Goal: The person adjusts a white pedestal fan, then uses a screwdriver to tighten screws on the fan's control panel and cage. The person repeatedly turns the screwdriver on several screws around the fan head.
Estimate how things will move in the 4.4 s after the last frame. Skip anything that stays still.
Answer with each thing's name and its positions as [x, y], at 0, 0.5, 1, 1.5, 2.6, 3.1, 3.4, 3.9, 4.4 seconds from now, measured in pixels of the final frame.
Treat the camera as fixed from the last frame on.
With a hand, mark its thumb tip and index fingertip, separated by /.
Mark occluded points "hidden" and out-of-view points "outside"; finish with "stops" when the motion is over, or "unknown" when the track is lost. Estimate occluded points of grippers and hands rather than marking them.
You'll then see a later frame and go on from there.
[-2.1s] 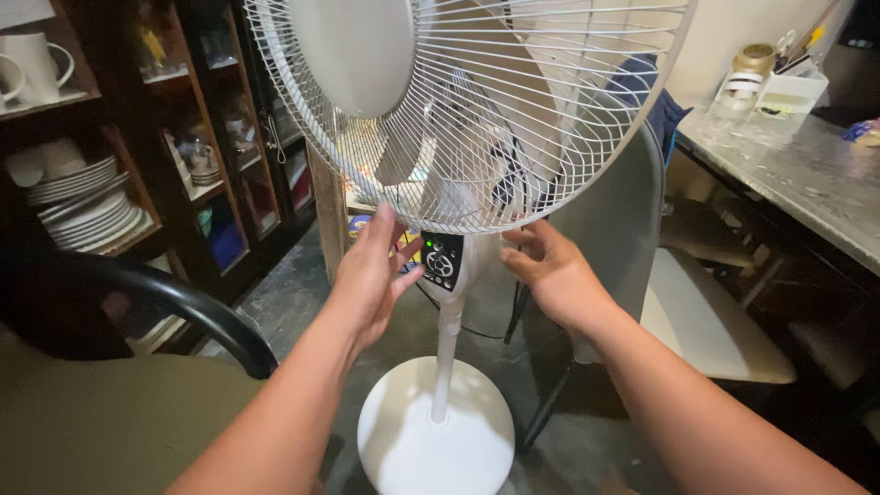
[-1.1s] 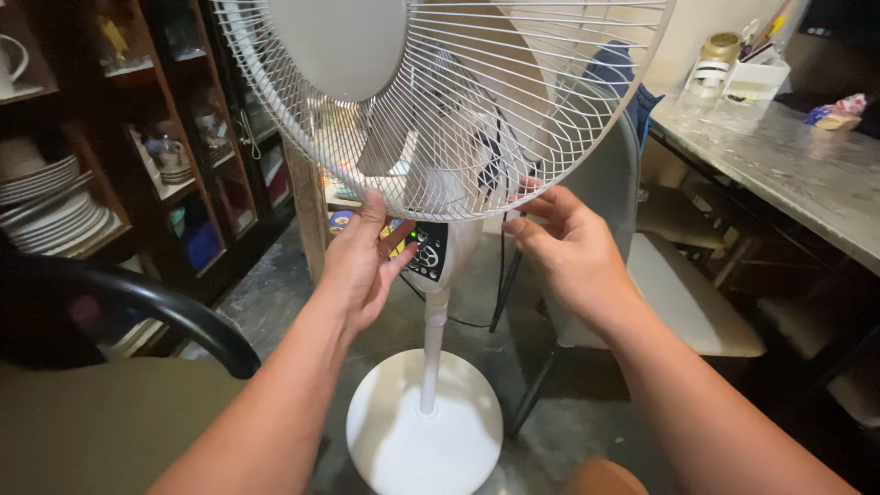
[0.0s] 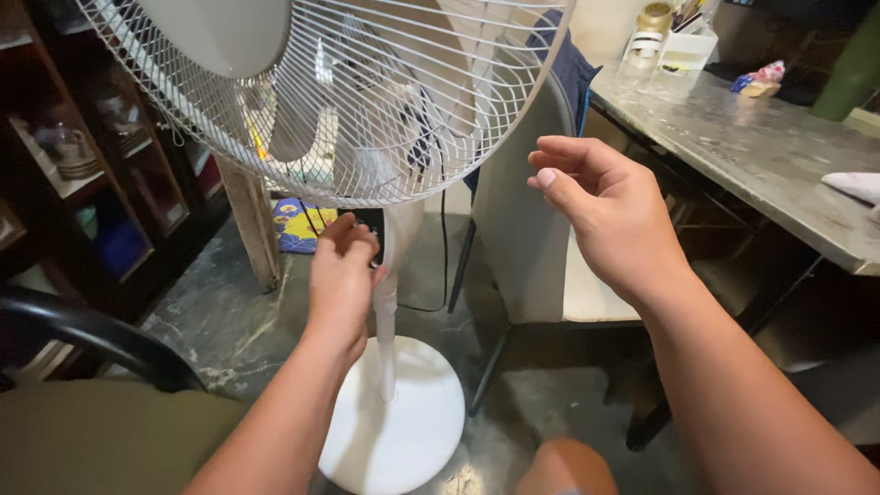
white pedestal fan: [382, 220] [382, 211] [385, 199] [377, 229] outside hidden hidden hidden hidden
left hand: [366, 240]/[353, 219] [400, 223]/[329, 196] [413, 209]/[332, 178] [393, 230]/[383, 213] outside unknown
right hand: [546, 176]/[539, 148] [544, 186]/[536, 160] [545, 190]/[538, 162] [538, 200]/[532, 171] unknown

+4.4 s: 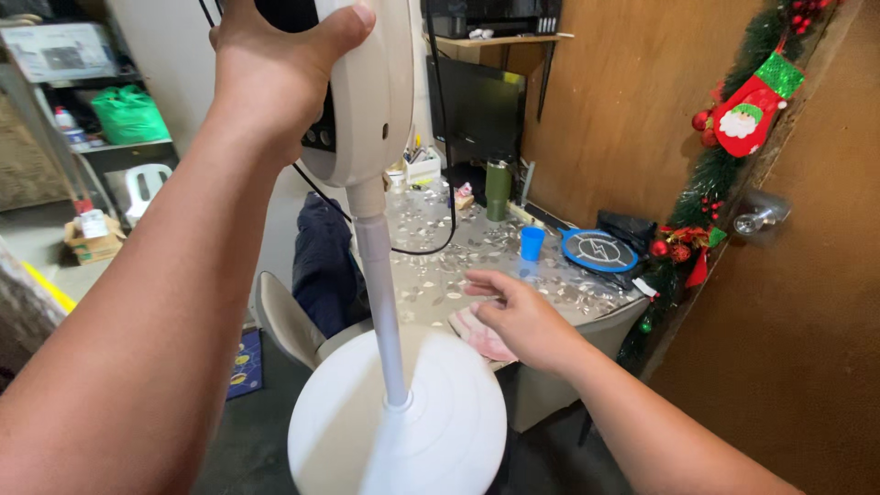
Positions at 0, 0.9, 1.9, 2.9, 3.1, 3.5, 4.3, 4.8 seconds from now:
white pedestal fan: [357, 103] [401, 83] [403, 89] [403, 91] [403, 96] [405, 107] [397, 62] [377, 57]
black and yellow screwdriver: [500, 323] [500, 323] [508, 315] [539, 301] [547, 306] [532, 322] [488, 175] [434, 65]
left hand: [361, 22]/[295, 1] [401, 36]/[368, 35] [407, 56]/[361, 38] [405, 57]/[385, 54] [399, 64]/[390, 67] [394, 73]/[386, 82] [411, 70]/[340, 19] [371, 88]/[345, 54]
right hand: [477, 307]/[469, 276] [517, 300]/[514, 292] [499, 335]/[491, 331] [517, 318]/[524, 305] [532, 321]/[536, 313] [526, 321]/[533, 317] [475, 182]/[487, 156] [405, 68]/[436, 33]

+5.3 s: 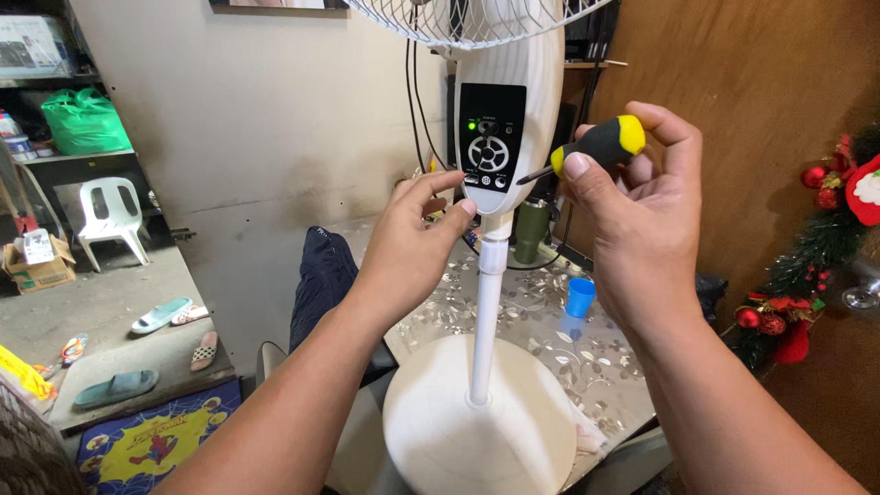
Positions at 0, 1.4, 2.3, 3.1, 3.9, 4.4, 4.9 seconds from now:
black and yellow screwdriver: [591, 148] [566, 196] [493, 265] [461, 293] [504, 267] [539, 217] [541, 195]
gray padded chair: [351, 433] [351, 433] [335, 418] [308, 431] [239, 407] stops
left hand: [470, 206]/[460, 176] [410, 204]/[399, 192] [308, 376]/[258, 369] [252, 428]/[238, 417] [316, 340]/[297, 317] [518, 143]/[439, 78] [529, 127]/[453, 76]
right hand: [575, 160]/[631, 112] [533, 188]/[545, 186] [477, 236]/[491, 235] [445, 259]/[456, 258] [487, 227]/[500, 219] [533, 147]/[550, 120] [529, 129]/[545, 106]

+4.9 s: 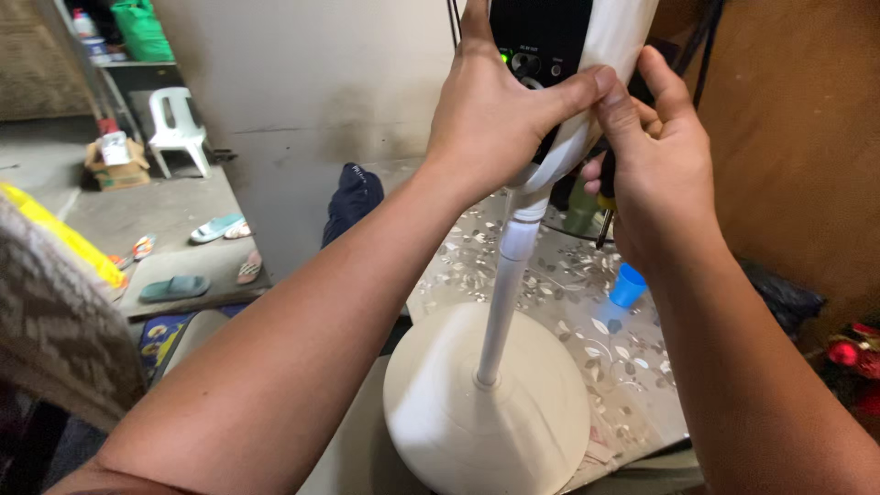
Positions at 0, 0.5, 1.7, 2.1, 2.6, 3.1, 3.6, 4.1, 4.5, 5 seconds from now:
white pedestal fan: [564, 83] [420, 62] [263, 153] [313, 219] [334, 251] [329, 262] [325, 260] [329, 257] [333, 267] [302, 254]
black and yellow screwdriver: [606, 186] [492, 107] [360, 227] [376, 255] [391, 296] [389, 304] [387, 312] [392, 310] [420, 291] [461, 234]
left hand: [607, 83]/outside outside [296, 167]/[175, 94] [336, 234]/[278, 197] [354, 277]/[344, 274] [344, 291]/[341, 287] [337, 277]/[331, 267] [337, 272]/[335, 267] [276, 247]/[286, 238] [242, 258]/[282, 249]
right hand: [607, 85]/[642, 50] outside [305, 168]/[339, 122] [338, 234]/[346, 213] [361, 257]/[366, 234] [362, 276]/[362, 275] [341, 260]/[349, 237] [350, 281]/[370, 218] [393, 240]/[396, 237] [439, 172]/[454, 149]

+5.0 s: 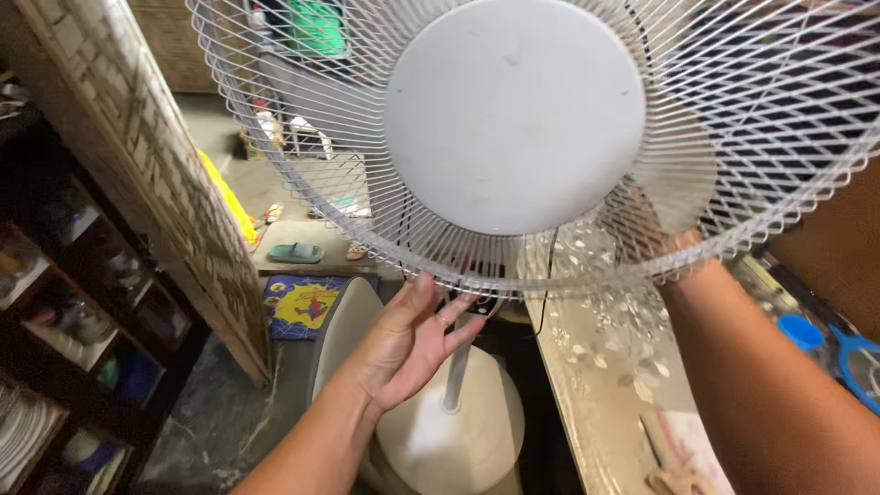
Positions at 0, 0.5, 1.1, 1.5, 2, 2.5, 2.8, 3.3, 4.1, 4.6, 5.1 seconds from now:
white pedestal fan: [474, 275] [497, 278] [501, 301] [463, 327] [446, 328] [477, 316] [488, 314] [480, 303] [469, 300] stops
black and yellow screwdriver: [654, 280] [851, 185] [828, 261] [819, 290] [709, 431] [574, 394] [573, 365] [538, 325] [526, 325] [535, 326] [517, 320]
left hand: [423, 274]/[450, 264] [414, 270]/[436, 254] [418, 253]/[431, 253] [389, 282]/[415, 278] [403, 352]/[414, 293] [437, 318]/[452, 285] [442, 306]/[455, 283] [426, 294]/[437, 285] stops
right hand: [631, 200]/[649, 174] [774, 168]/[855, 82] [812, 152]/[860, 64] [821, 166]/[841, 94] [809, 342]/[731, 325] [585, 370]/[584, 349] [591, 348]/[583, 346] [548, 338]/[555, 308] [540, 333]/[557, 319] [552, 337]/[570, 323] [541, 326]/[548, 321]

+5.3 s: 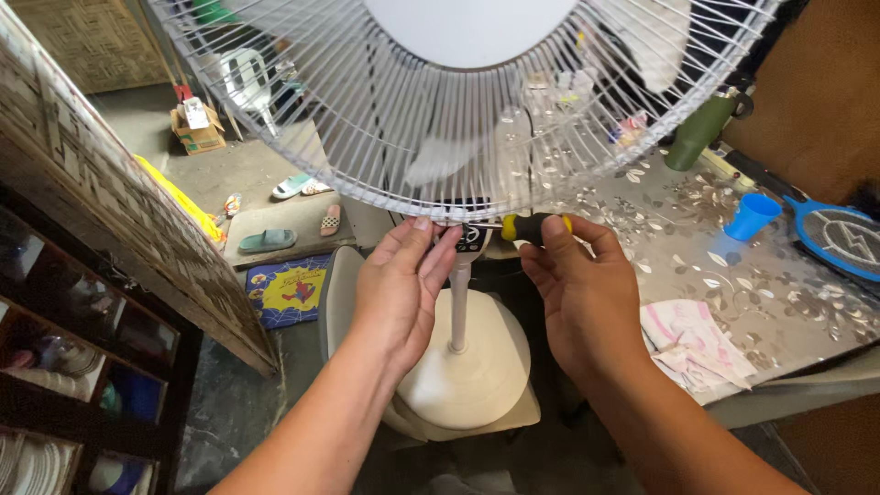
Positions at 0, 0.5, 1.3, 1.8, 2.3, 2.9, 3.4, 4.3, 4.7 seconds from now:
black and yellow screwdriver: [529, 228] [513, 226] [510, 232] [531, 231] [519, 233] [507, 228] [512, 227] stops
left hand: [422, 224]/[428, 220] [402, 211]/[420, 203] [409, 222]/[416, 209] [429, 223]/[442, 214] [420, 222]/[430, 215] [420, 223]/[428, 217] [423, 225]/[429, 219] [428, 221]/[444, 219] [427, 223]/[445, 225]
right hand: [557, 225]/[559, 222] [536, 232]/[548, 217] [527, 241]/[542, 225] [555, 239]/[561, 222] [540, 244]/[553, 226] [533, 231]/[542, 214] [531, 237]/[549, 213] [544, 236]/[551, 219] [536, 239]/[550, 219]

